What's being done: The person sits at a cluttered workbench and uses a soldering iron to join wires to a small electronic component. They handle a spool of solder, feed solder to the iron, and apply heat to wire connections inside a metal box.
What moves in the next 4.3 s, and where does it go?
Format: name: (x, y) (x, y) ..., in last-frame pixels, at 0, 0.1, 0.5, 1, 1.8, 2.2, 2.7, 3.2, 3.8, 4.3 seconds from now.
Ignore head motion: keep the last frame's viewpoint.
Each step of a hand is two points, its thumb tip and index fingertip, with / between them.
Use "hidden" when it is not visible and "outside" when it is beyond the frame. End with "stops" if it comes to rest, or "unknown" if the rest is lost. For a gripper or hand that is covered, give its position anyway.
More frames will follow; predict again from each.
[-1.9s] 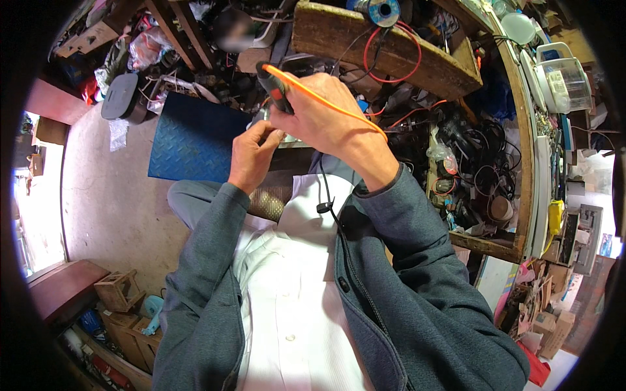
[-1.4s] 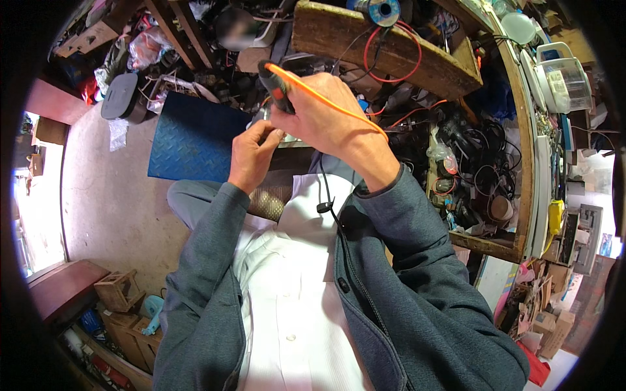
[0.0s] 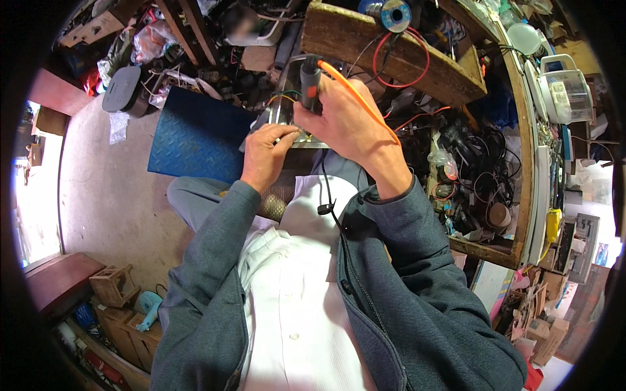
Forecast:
dark soldering iron with orange cord: (311, 91) (311, 91) (309, 91) (310, 93) (309, 93) (309, 94) (308, 93) (286, 97) (273, 97) (276, 95)
right hand: (300, 111)/(311, 96) (300, 111)/(311, 95) (300, 113)/(309, 96) (300, 111)/(309, 95) (296, 111)/(312, 102) (299, 112)/(308, 97) (299, 112)/(307, 97) (284, 115)/(290, 98) (277, 119)/(284, 101) (278, 118)/(285, 99)

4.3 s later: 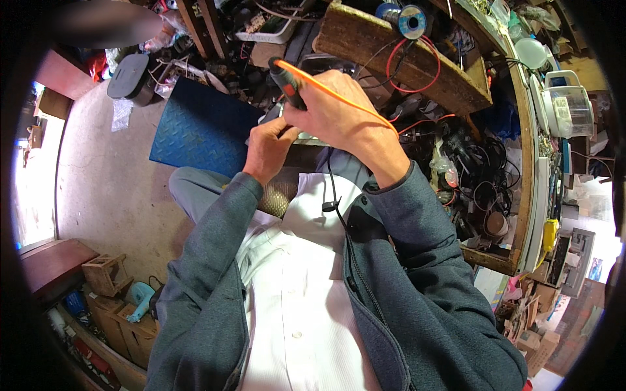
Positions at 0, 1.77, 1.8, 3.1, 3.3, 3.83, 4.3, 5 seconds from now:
dark soldering iron with orange cord: (291, 90) (292, 89) (292, 89) (330, 78) (328, 80) (331, 84) stops
left hand: (298, 129)/(298, 122) (298, 129)/(297, 124) (297, 129)/(296, 124) (315, 122)/(310, 124) stops
right hand: (291, 113)/(299, 95) (292, 112)/(302, 94) (292, 112)/(302, 94) (318, 100)/(333, 90) (317, 103)/(332, 91) (320, 104)/(333, 93) stops

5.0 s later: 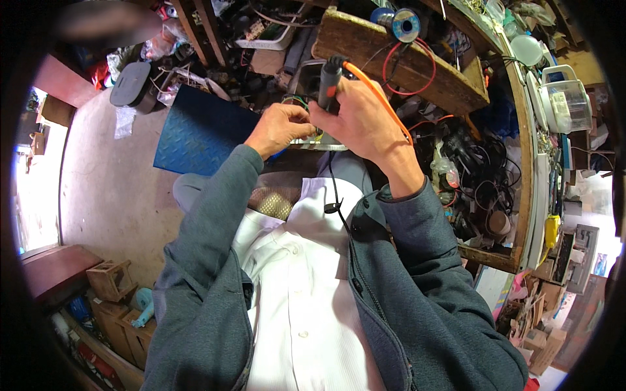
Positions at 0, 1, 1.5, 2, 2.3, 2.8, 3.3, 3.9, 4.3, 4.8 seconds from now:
dark soldering iron with orange cord: (330, 91) (323, 95) (320, 97) stops

